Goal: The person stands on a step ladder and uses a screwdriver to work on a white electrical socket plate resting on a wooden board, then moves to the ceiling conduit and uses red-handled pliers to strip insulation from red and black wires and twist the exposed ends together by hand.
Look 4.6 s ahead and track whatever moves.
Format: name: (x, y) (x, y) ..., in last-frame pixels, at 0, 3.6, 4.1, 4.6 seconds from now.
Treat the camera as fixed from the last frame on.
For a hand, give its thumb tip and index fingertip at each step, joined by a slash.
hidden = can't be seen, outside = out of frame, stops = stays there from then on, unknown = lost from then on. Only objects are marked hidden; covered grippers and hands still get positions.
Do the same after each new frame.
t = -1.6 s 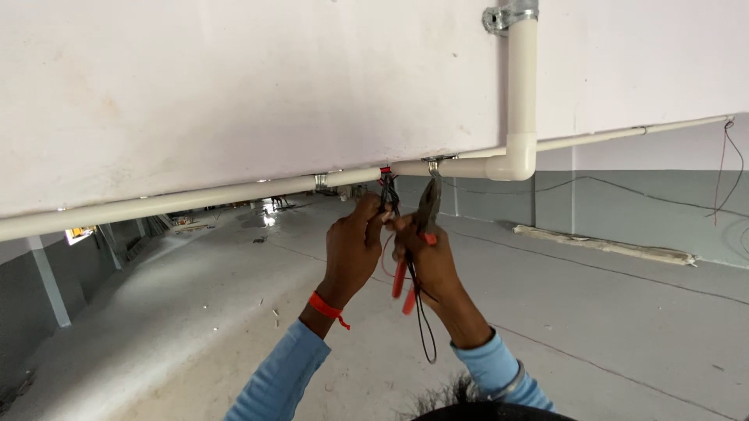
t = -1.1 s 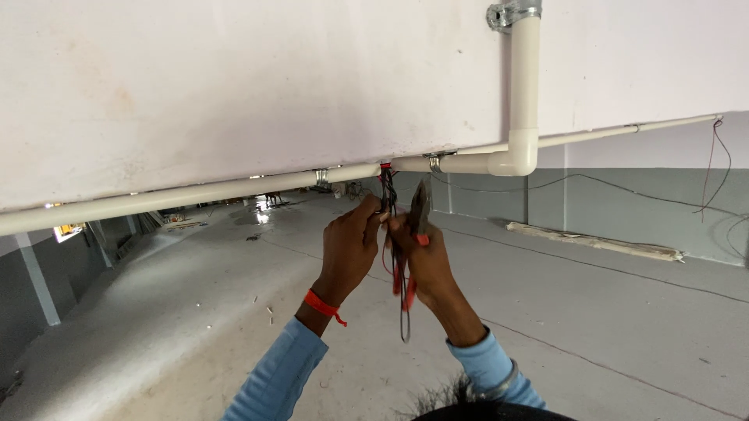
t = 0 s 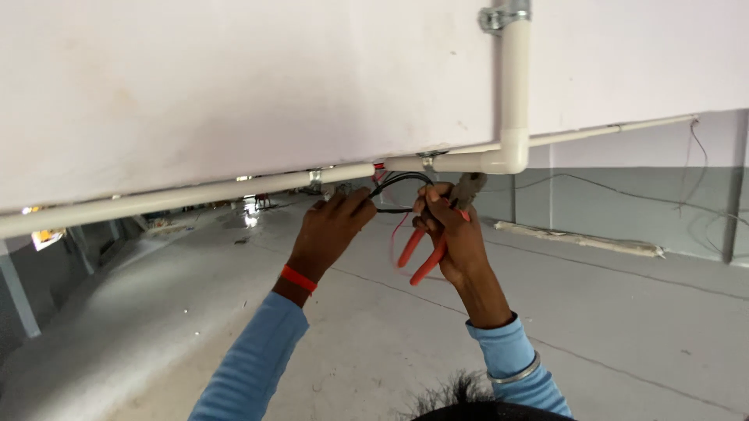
red-handled pliers: (445, 225) hidden (379, 254) (436, 262)
bunch of red and black wires: (398, 194) (386, 237) (386, 237) (377, 242)

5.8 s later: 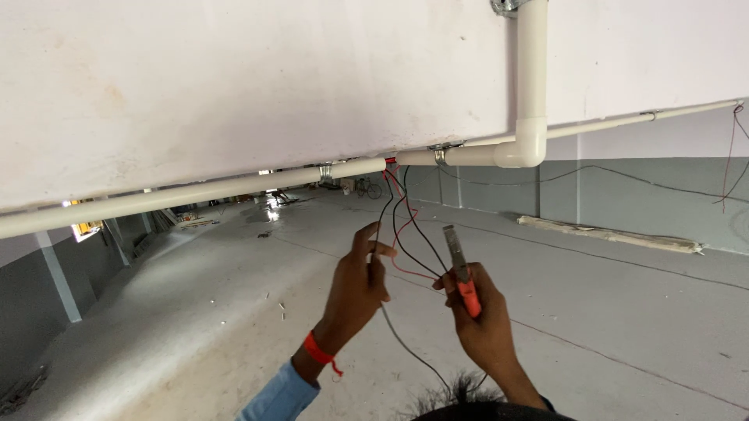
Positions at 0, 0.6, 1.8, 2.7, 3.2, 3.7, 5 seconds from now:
red-handled pliers: (463, 277) (464, 279) (393, 316) (440, 247) (494, 251) (522, 255) (553, 324)
bunch of red and black wires: (404, 240) (408, 243) (396, 251) (406, 244) (430, 248) (438, 245) (430, 250)
left hand: (380, 260)/(376, 225) (386, 231)/(370, 195) (391, 227)/(398, 223) (375, 220)/(390, 211) (401, 222)/(431, 206) (402, 223)/(418, 223) (409, 236)/(408, 237)
right hand: (448, 284)/(446, 282) (450, 287)/(450, 285) (420, 330)/(400, 287) (426, 278)/(420, 271) (468, 274)/(462, 272) (501, 275)/(498, 269) (531, 345)/(531, 346)

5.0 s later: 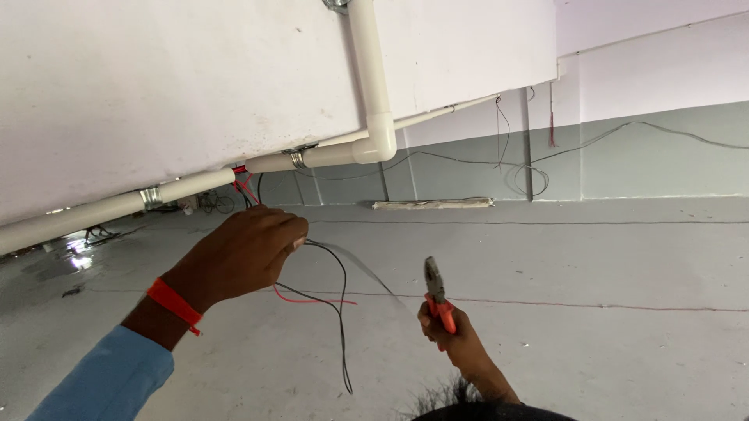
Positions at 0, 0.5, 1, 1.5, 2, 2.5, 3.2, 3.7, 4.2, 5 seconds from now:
red-handled pliers: (438, 298) (425, 321) (407, 318) (363, 280) (352, 279) (387, 275) (413, 313) (358, 298) (354, 282) (354, 304)
bunch of red and black wires: (316, 260) (323, 267) (332, 260) (327, 260) (322, 259) (325, 259) (333, 256) (318, 260) (318, 261) (315, 255)
left hand: (292, 245)/(291, 247) (298, 246)/(295, 246) (320, 245)/(315, 247) (312, 245)/(313, 242) (302, 253)/(320, 235) (308, 254)/(311, 244) (317, 252)/(309, 248) (306, 254)/(311, 249) (308, 258)/(311, 257) (308, 246)/(305, 246)
right hand: (423, 322)/(423, 322) (417, 325)/(407, 327) (404, 348)/(386, 335) (347, 308)/(344, 283) (325, 301)/(333, 287) (360, 289)/(370, 290) (397, 347)/(392, 337) (362, 309)/(337, 312) (349, 297)/(344, 319) (357, 317)/(334, 330)

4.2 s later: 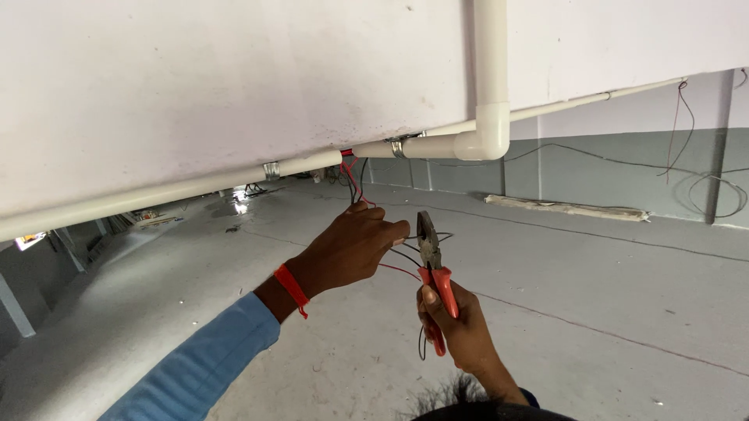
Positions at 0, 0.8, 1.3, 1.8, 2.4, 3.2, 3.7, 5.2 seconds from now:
red-handled pliers: (434, 275) (431, 297) (432, 285) (431, 282) (438, 279) (474, 253) (449, 252) (487, 308)
bunch of red and black wires: (400, 248) (398, 242) (399, 246) (398, 242) (402, 240) (412, 238) (408, 252) (402, 248)
left hand: (391, 244)/(394, 243) (392, 232)/(389, 232) (395, 238)/(391, 238) (391, 236)/(393, 234) (397, 233)/(392, 232) (400, 224)/(397, 228) (389, 245)/(387, 251) (394, 231)/(392, 233)
right hand: (426, 288)/(420, 309) (433, 310)/(408, 318) (433, 298)/(412, 310) (433, 292)/(412, 310) (433, 290)/(428, 316) (440, 271)/(457, 239) (427, 268)/(435, 270) (478, 325)/(461, 309)

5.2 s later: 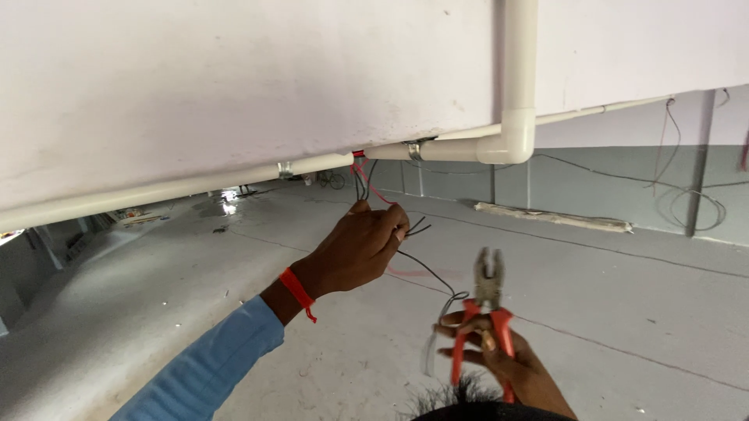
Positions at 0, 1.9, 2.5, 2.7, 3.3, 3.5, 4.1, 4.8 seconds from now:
red-handled pliers: (487, 315) hidden (436, 293) (439, 292) (426, 280) (424, 280) (422, 267) (412, 249)
bunch of red and black wires: (405, 253) (408, 254) (403, 255) (403, 253) (389, 246) (389, 245) (385, 236) (375, 211)
left hand: (398, 236)/(395, 237) (406, 236)/(400, 242) (403, 242)/(399, 243) (403, 236)/(397, 238) (407, 247)/(402, 248) (406, 246)/(402, 246) (409, 233)/(397, 239) (403, 217)/(402, 224)
right hand: (478, 331)/(460, 316) (448, 417)/(442, 398) (432, 314)/(413, 300) (439, 310)/(416, 299) (422, 306)/(405, 293) (417, 308)/(405, 289) (408, 288)/(409, 261) (390, 289)/(386, 270)

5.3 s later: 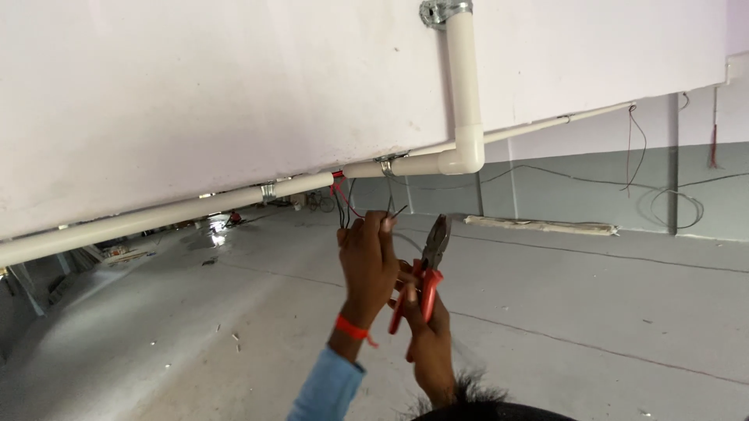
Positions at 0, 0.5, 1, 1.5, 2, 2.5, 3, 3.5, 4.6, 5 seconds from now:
red-handled pliers: (426, 274) (416, 278) (418, 273) (432, 272) (419, 270) (413, 267) (413, 270) (408, 261) (452, 251) (445, 266)
bunch of red and black wires: (365, 219) (370, 230) (374, 229) (364, 229) (380, 243) (382, 246) (382, 248) (381, 246) (393, 250) (392, 256)
left hand: (384, 219)/(388, 222) (392, 239)/(391, 244) (405, 240)/(398, 247) (388, 223)/(391, 221) (384, 235)/(390, 234) (385, 240)/(387, 241) (391, 241)/(388, 242) (385, 234)/(388, 246) (384, 239)/(390, 233) (385, 260)/(389, 254)
right hand: (413, 286)/(413, 267) (407, 296)/(399, 274) (405, 295)/(396, 285) (414, 284)/(414, 271) (408, 292)/(408, 261) (402, 295)/(403, 268) (404, 290)/(403, 292) (398, 281)/(397, 262) (418, 260)/(431, 244) (424, 259)/(427, 266)

